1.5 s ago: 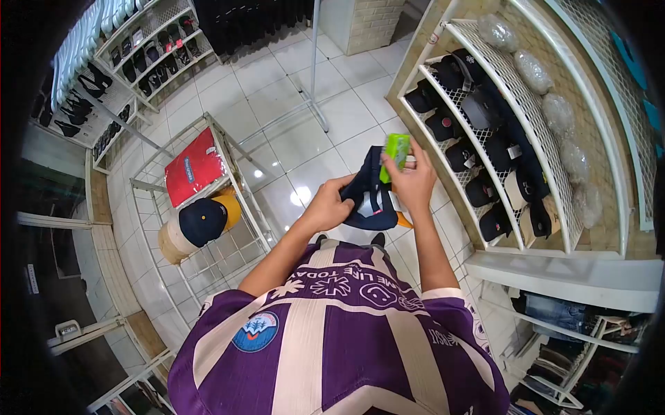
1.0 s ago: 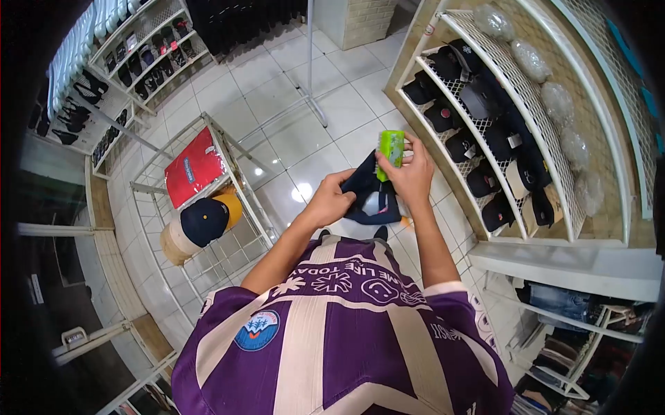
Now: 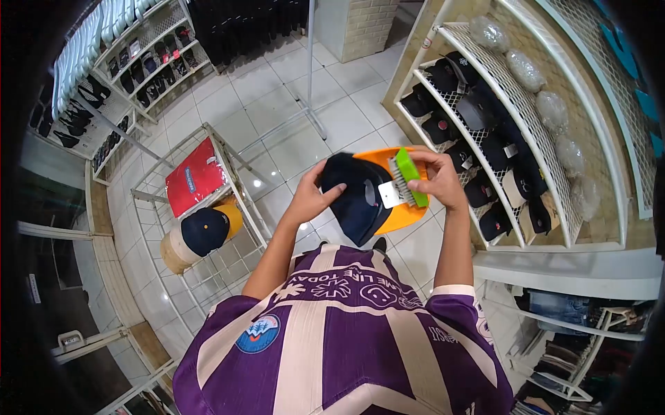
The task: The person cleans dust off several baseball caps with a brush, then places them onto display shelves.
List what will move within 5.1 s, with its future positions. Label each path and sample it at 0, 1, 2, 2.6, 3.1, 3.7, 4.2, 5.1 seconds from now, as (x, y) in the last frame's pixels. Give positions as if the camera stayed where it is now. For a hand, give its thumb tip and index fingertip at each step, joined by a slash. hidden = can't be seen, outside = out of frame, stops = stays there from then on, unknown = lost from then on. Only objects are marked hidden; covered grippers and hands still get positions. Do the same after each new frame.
green cleaning brush: (408, 177) (352, 155) (383, 145) (356, 153) (352, 158) (387, 146) (433, 137) (585, 82)
navy cap with orange brim: (372, 194) (379, 170) (350, 170) (344, 180) (340, 180) (349, 167) (419, 154) (527, 101)
left hand: (344, 185)/(344, 163) (339, 184)/(345, 169) (325, 175)/(322, 158) (334, 167)/(334, 171) (327, 168)/(328, 173) (336, 156)/(340, 164) (416, 136)/(411, 143) (522, 83)/(519, 83)
right hand: (409, 187)/(403, 158) (349, 161)/(370, 130) (374, 150)/(389, 127) (361, 157)/(367, 131) (344, 171)/(349, 143) (374, 153)/(387, 129) (429, 142)/(440, 118) (583, 80)/(593, 78)

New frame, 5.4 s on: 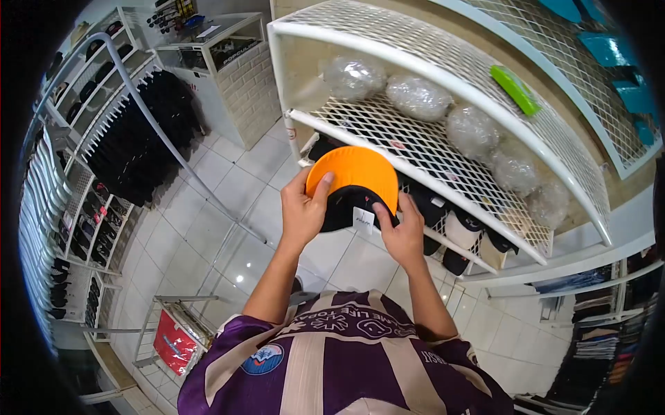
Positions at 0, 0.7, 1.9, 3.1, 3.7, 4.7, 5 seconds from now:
navy cap with orange brim: (351, 188) (281, 193) (278, 173) (272, 165) (313, 106) (340, 84) (341, 82)
crumpled clear plastic stuffing ball: (353, 77) (353, 77) (353, 77) (284, 142) hidden hidden hidden
left hand: (328, 176)/(327, 174) (260, 197)/(267, 198) (245, 186)/(251, 183) (251, 183)/(259, 178) (269, 151)/(287, 134) (320, 124)/(318, 97) (321, 127)/(315, 95)
right hand: (376, 208)/(389, 193) (282, 213)/(296, 199) (296, 115)/(315, 100) (276, 167)/(300, 143) (303, 117)/(308, 110) (331, 120)/(352, 106) (332, 124)/(350, 110)

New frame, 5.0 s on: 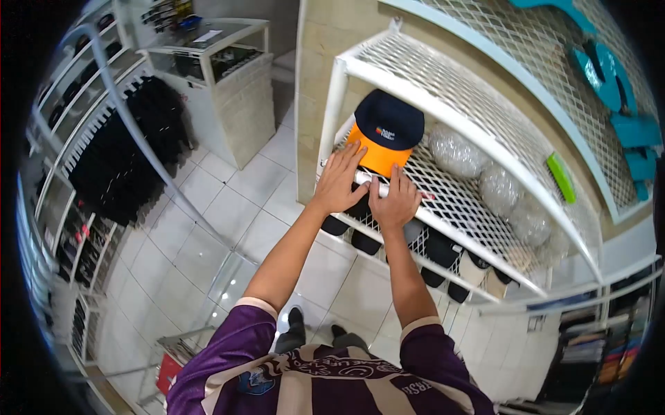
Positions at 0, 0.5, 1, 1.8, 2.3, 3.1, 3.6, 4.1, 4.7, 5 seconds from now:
green cleaning brush: (561, 177) (561, 177) (561, 177) (561, 177) (561, 177) (561, 177) (555, 172) (392, 326) outside outside
navy cap with mustard-yellow brim: hidden (223, 414) (223, 414) (222, 414) (221, 410) (368, 327) (488, 267) (388, 341) outside outside
left hand: (367, 184)/(362, 146) (321, 316)/(308, 306) outside outside outside (341, 341)/(347, 322) (485, 256)/(487, 245) (343, 358)/(381, 319) outside outside
right hand: (376, 179)/(396, 165) (343, 275)/(347, 258) outside/(266, 413) outside (215, 401)/(226, 404) (390, 304)/(381, 290) (567, 196)/(579, 180) (410, 351)/(403, 341) outside outside

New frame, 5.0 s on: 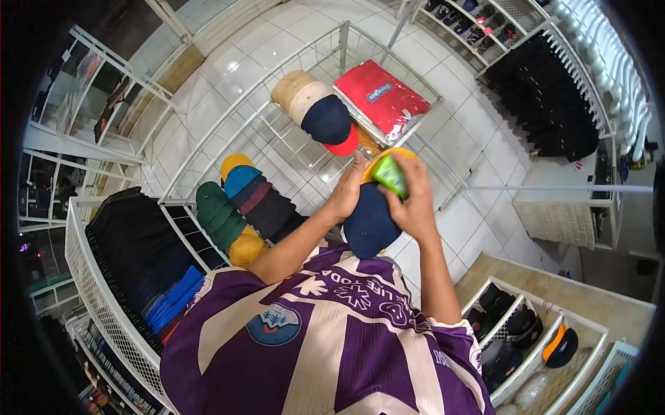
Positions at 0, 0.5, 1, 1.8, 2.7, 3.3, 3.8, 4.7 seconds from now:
green cleaning brush: (391, 176) (368, 157) (373, 148) (357, 153) (414, 144) (384, 131) (373, 145) (391, 143)
navy cap with mustard-yellow brim: (373, 210) (353, 189) (349, 187) (341, 187) (365, 176) (371, 182) stops
left hand: (351, 153)/(369, 163) (336, 140)/(357, 161) (331, 141)/(358, 150) (325, 152)/(337, 147) (351, 154)/(362, 152) (358, 183)/(351, 175) (359, 186)/(346, 179) (357, 188)/(354, 183)
right hand: (394, 180)/(408, 148) (369, 168)/(375, 136) (370, 160)/(376, 127) (358, 164)/(361, 131) (415, 140)/(408, 126) (378, 148)/(385, 109) (364, 160)/(370, 127) (378, 158)/(386, 126)

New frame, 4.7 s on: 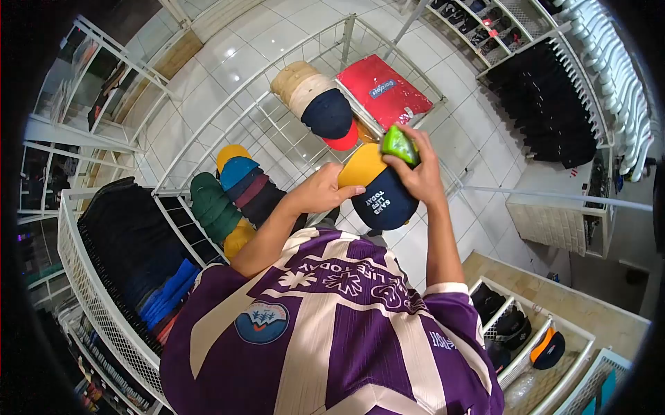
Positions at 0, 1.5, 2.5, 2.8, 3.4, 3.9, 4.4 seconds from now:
green cleaning brush: (400, 147) (453, 275) (472, 355) (473, 356) (469, 374) (478, 380) (485, 370)
navy cap with mustard-yellow brim: (378, 189) (435, 294) (450, 356) (452, 359) (465, 354) (461, 360) (454, 361)
left hand: (363, 190)/(359, 185) (455, 239)/(451, 259) (443, 354)/(457, 340) (443, 355)/(449, 350) (450, 356)/(459, 344) (471, 358)/(479, 343) (475, 352)/(469, 351)
right hand: (385, 162)/(396, 130) (440, 286)/(454, 264) (460, 356)/(482, 348) (461, 355)/(484, 350) (472, 380)/(481, 360) (467, 384)/(487, 370) (475, 366)/(497, 365)

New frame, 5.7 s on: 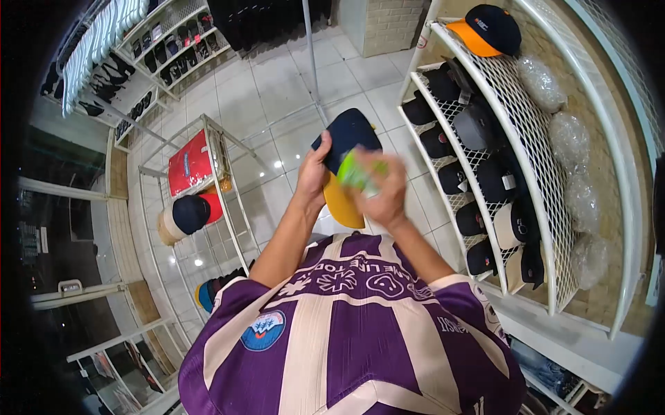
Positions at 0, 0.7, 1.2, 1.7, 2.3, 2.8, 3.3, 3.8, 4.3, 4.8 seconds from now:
green cleaning brush: (361, 172) (378, 142) (372, 175) (324, 132) (279, 120) (285, 108) (277, 106) (307, 130) (275, 110) (261, 116)
navy cap with mustard-yellow brim: (346, 163) (347, 183) (324, 139) (282, 131) (255, 140) (252, 149) (257, 148) (264, 128) (250, 144) (252, 154)
left hand: (323, 130)/(349, 132) (326, 148)/(346, 151) (286, 128)/(309, 118) (279, 125)/(289, 123) (253, 132)/(264, 128) (251, 141)/(263, 141) (254, 143)/(267, 141) (240, 136)/(251, 126) (246, 151)/(257, 138) (249, 162)/(262, 150)
right hand: (344, 187)/(355, 153) (370, 142)/(379, 122) (385, 156)/(360, 157) (311, 127)/(333, 108) (265, 125)/(284, 98) (277, 112)/(290, 89) (264, 113)/(277, 91) (299, 123)/(311, 114) (263, 118)/(278, 91) (249, 129)/(260, 99)

